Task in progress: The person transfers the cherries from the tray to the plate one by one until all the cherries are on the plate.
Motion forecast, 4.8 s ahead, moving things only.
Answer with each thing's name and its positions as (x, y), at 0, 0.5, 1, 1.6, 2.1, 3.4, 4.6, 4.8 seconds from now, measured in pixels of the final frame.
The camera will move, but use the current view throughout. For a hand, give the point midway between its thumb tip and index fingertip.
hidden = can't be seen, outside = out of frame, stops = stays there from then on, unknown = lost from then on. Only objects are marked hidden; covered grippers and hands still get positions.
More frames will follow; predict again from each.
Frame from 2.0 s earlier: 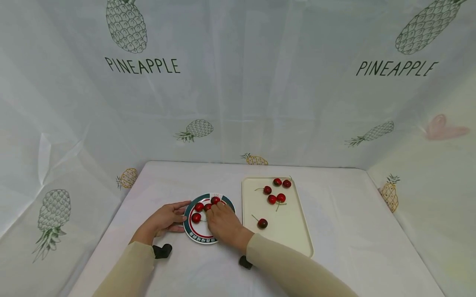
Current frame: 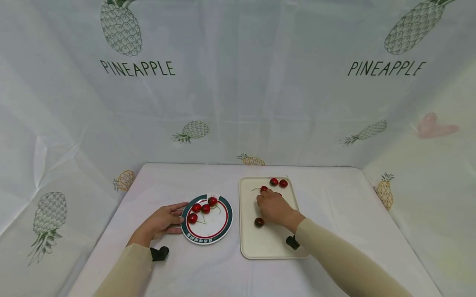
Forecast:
dark red cherry with stem: (259, 222) (259, 222) (259, 222) (259, 222) (253, 213) (230, 211) (196, 228) (196, 227)
right hand: (263, 209) (270, 213) (268, 216) (269, 216) (270, 212) (246, 211) (213, 228) (211, 228)

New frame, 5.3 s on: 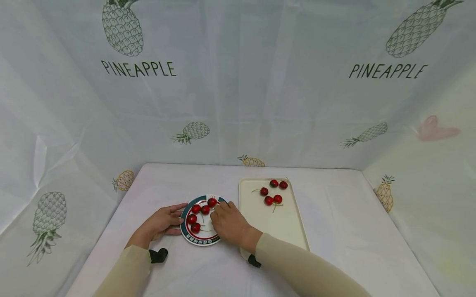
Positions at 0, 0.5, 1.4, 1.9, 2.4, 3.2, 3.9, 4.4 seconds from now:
red cherry with stem: (277, 199) (277, 199) (277, 199) (277, 199) (278, 199) (274, 194) (263, 193) (253, 194)
right hand: (216, 224) (244, 212) (280, 210) (292, 212) (292, 211) (291, 200) (279, 200) (269, 198)

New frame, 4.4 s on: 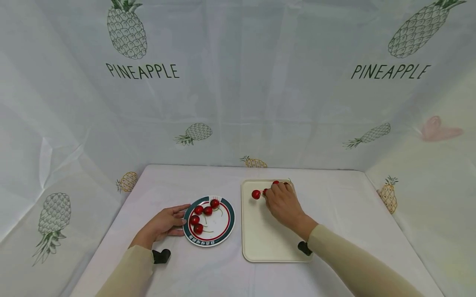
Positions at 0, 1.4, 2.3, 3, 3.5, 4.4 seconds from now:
red cherry with stem: (256, 195) (208, 212) (204, 220) stops
right hand: (271, 199) (222, 216) (216, 222) (219, 224) (221, 217) (277, 201)

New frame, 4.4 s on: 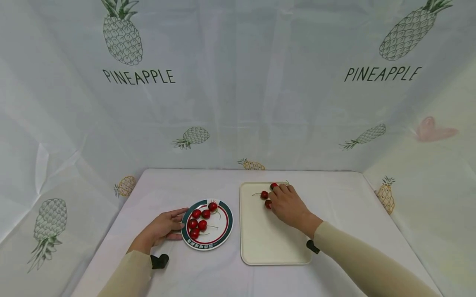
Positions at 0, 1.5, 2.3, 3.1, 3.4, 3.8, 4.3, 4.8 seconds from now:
red cherry with stem: (268, 204) (269, 204) (263, 197) (242, 200) (232, 205) (218, 215) (210, 225) (206, 233)
right hand: (274, 203) (287, 212) (281, 206) (261, 209) (249, 213) (236, 220) (227, 230) (223, 234)

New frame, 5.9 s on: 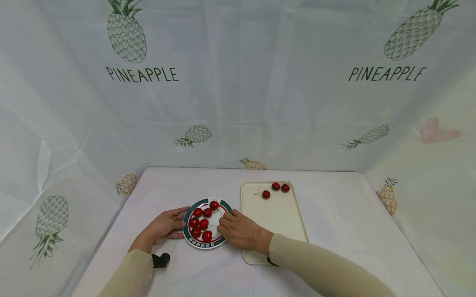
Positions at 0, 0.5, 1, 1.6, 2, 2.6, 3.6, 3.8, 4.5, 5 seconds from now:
dark red cherry with stem: (266, 195) (266, 195) (266, 195) hidden hidden (265, 195) (268, 196) (267, 196) (263, 195) (255, 196)
right hand: (224, 235) (224, 232) (242, 208) (261, 196) (261, 200) (270, 210) (279, 205) (279, 205) (277, 199) (270, 200)

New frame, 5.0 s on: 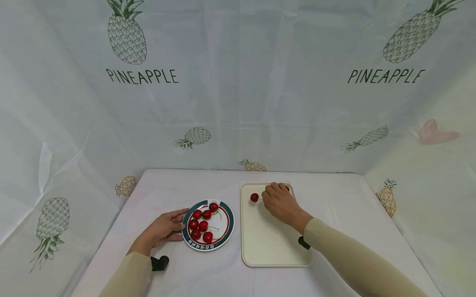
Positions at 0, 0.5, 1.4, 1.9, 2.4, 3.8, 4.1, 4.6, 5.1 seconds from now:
dark red cherry with stem: (254, 197) (242, 200) (216, 216) (214, 220) stops
right hand: (269, 202) (256, 204) (229, 217) (228, 223) (227, 223) (278, 189) (292, 183) (291, 187) (288, 190)

